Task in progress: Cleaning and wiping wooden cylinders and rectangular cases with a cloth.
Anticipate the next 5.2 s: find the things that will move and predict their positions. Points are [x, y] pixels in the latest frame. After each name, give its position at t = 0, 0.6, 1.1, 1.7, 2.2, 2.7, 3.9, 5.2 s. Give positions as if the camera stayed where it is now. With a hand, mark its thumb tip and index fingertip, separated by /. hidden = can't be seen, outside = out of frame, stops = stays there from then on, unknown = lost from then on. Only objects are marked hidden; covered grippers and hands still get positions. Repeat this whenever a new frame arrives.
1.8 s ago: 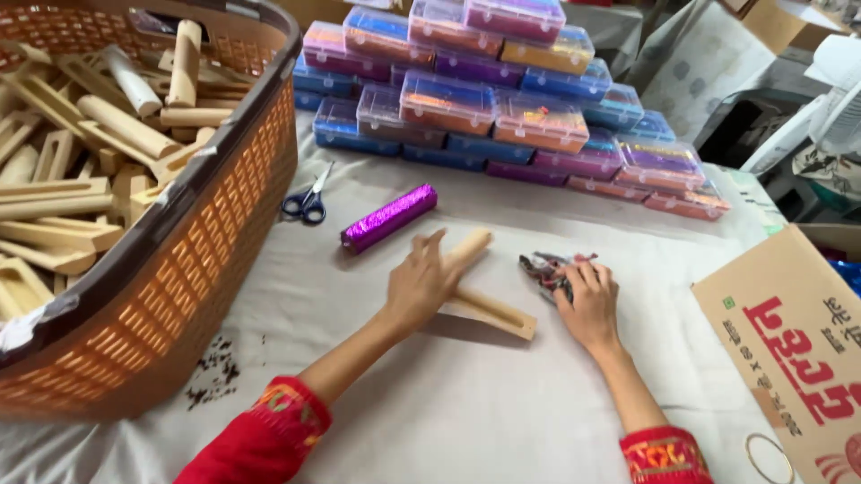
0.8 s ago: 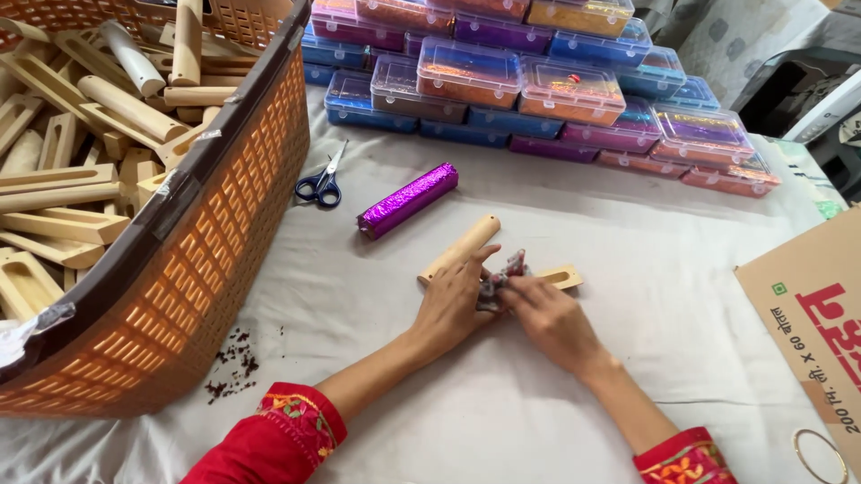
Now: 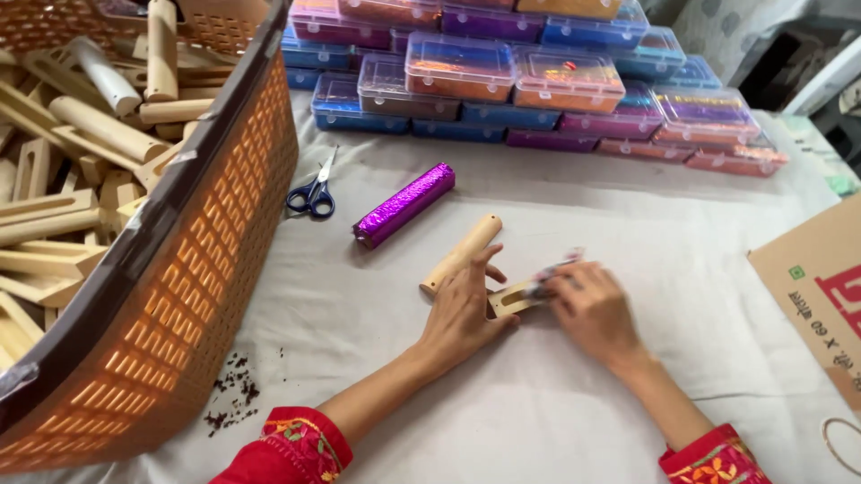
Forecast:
patterned wiping cloth: [553, 277] [513, 285] [516, 284] [575, 264] [580, 261] [568, 266] [560, 270] [524, 290]
right hand: [559, 294]/[557, 284] [528, 310]/[517, 292] [528, 309]/[518, 295] [573, 288]/[562, 274] [583, 281]/[567, 257] [579, 287]/[563, 268] [571, 285]/[551, 275] [534, 309]/[517, 289]

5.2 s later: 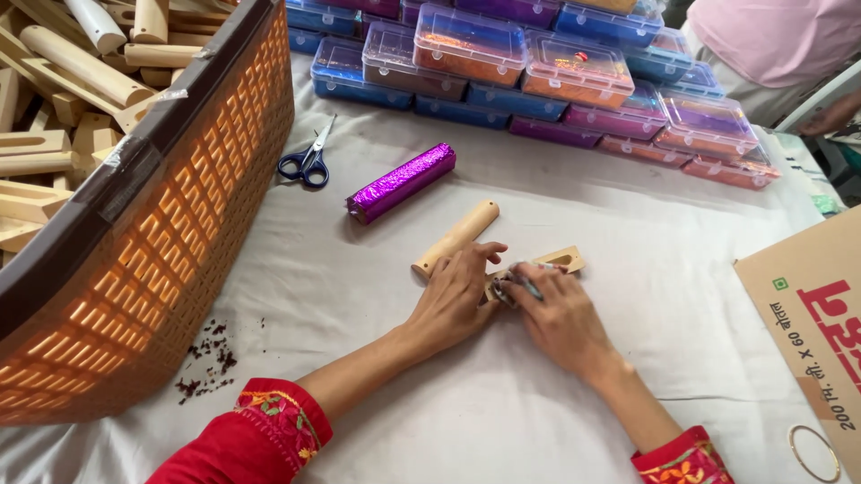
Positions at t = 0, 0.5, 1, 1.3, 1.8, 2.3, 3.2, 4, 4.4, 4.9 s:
patterned wiping cloth: [518, 284] [516, 284] [518, 280] [553, 272] [515, 283] [516, 280] [525, 270] [568, 262] [552, 276] [560, 259]
right hand: [527, 303]/[512, 282] [527, 303]/[508, 282] [534, 299]/[517, 277] [558, 283]/[544, 265] [540, 294]/[525, 271] [530, 303]/[513, 279] [536, 302]/[514, 263] [580, 270]/[569, 255] [562, 283]/[545, 265] [572, 281]/[544, 248]

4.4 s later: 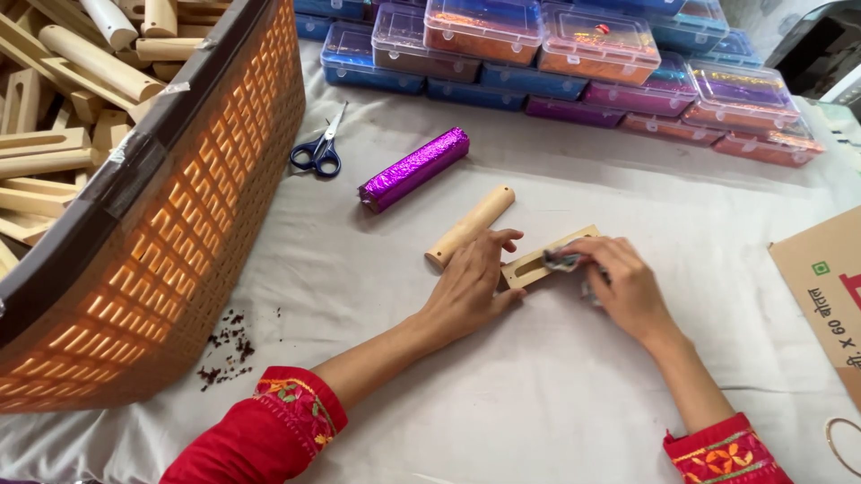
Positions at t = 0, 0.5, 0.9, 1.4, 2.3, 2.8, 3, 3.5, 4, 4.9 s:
patterned wiping cloth: [572, 263] [580, 246] [550, 255] [544, 258] [586, 237] [600, 228] [557, 255] stops
slotted wooden case: [550, 257] [543, 255] [542, 258] [549, 257] [542, 254] [550, 247] [558, 239] [550, 248] stops
left hand: [522, 295]/[515, 235] [519, 289]/[506, 229] [513, 290]/[508, 233] [515, 292]/[508, 238] [521, 289]/[512, 231] [525, 283]/[516, 230] [517, 277]/[514, 222] stops
right hand: [582, 271]/[565, 252] [592, 268]/[563, 234] [542, 293]/[530, 253] [542, 294]/[521, 261] [581, 273]/[560, 239] [607, 255]/[584, 226] [546, 287]/[524, 258] [541, 288]/[516, 261] stops

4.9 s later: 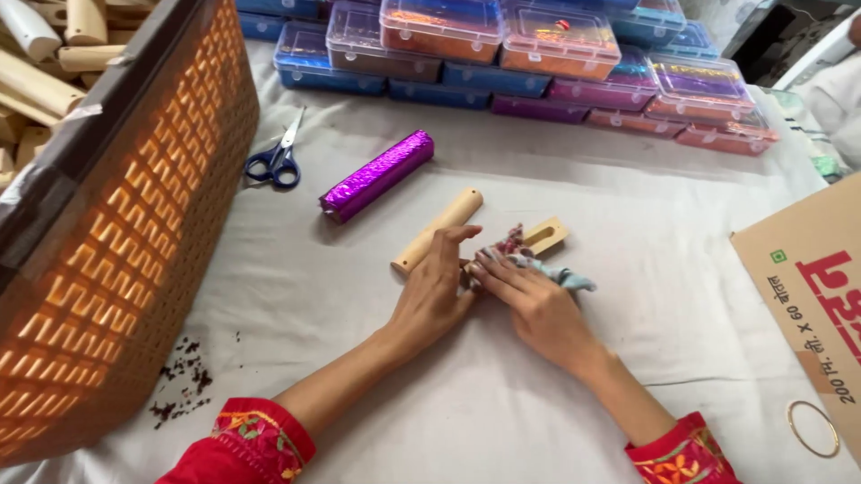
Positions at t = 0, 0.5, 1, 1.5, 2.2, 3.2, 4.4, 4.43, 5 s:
patterned wiping cloth: [522, 263] [521, 264] [516, 262] [520, 261] [565, 235] [564, 233] [533, 245] [545, 244] [547, 240]
left hand: [482, 291]/[474, 230] [476, 287]/[472, 233] [470, 289]/[471, 236] [484, 288]/[475, 240] [481, 291]/[477, 248] [485, 293]/[476, 243] [484, 292]/[476, 246] [484, 293]/[477, 247] [487, 292]/[478, 254]
right hand: [516, 296]/[478, 264] [510, 298]/[478, 265] [508, 291]/[479, 266] [517, 284]/[493, 267] [571, 253]/[549, 231] [565, 255]/[544, 245] [548, 272]/[517, 247] [554, 267]/[528, 243] [537, 271]/[527, 243]

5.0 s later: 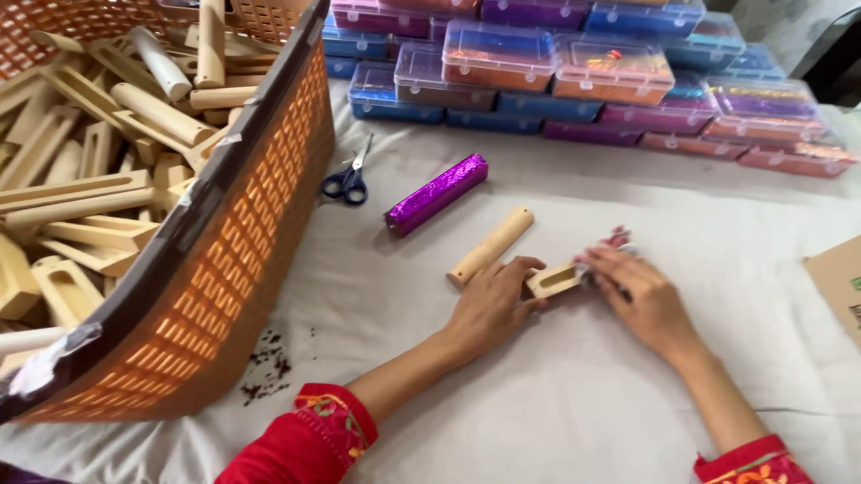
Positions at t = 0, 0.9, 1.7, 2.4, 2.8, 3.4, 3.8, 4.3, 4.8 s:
patterned wiping cloth: [605, 257] [607, 273] [568, 277] [631, 269] [601, 264] [642, 264] [610, 260] [641, 255] [630, 254]
slotted wooden case: [573, 273] [572, 295] [584, 274] [585, 276] [584, 277] [585, 272] stops
left hand: [544, 306]/[535, 269] [547, 311]/[547, 297] [540, 310]/[531, 288] [548, 312]/[535, 288] [548, 311]/[536, 286] [545, 307]/[534, 282] stops
right hand: [596, 287]/[584, 260] [608, 283]/[594, 271] [559, 320]/[543, 297] [628, 290]/[601, 266] [602, 296]/[583, 278] [638, 269]/[626, 257] [616, 283]/[607, 270] [633, 263]/[628, 251] [613, 272]/[615, 259]

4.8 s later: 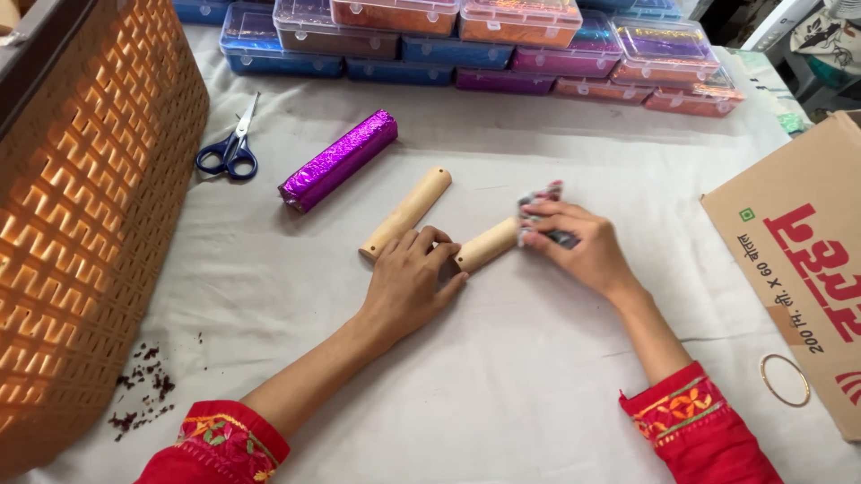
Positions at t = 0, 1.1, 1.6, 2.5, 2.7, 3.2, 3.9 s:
patterned wiping cloth: [543, 219] [534, 223] [538, 219] [549, 221] [492, 233] [549, 219] [535, 221]
left hand: [462, 279]/[455, 252] [473, 283]/[453, 259] [472, 281]/[452, 257] [470, 282]/[450, 259] [468, 282]/[455, 255] [456, 256]/[460, 225] [475, 282]/[464, 251]
right hand: [529, 239]/[530, 225] [538, 237]/[522, 219] [546, 237]/[528, 218] [549, 233]/[540, 218] [501, 263]/[485, 247] [551, 233]/[540, 218] [532, 243]/[523, 236]

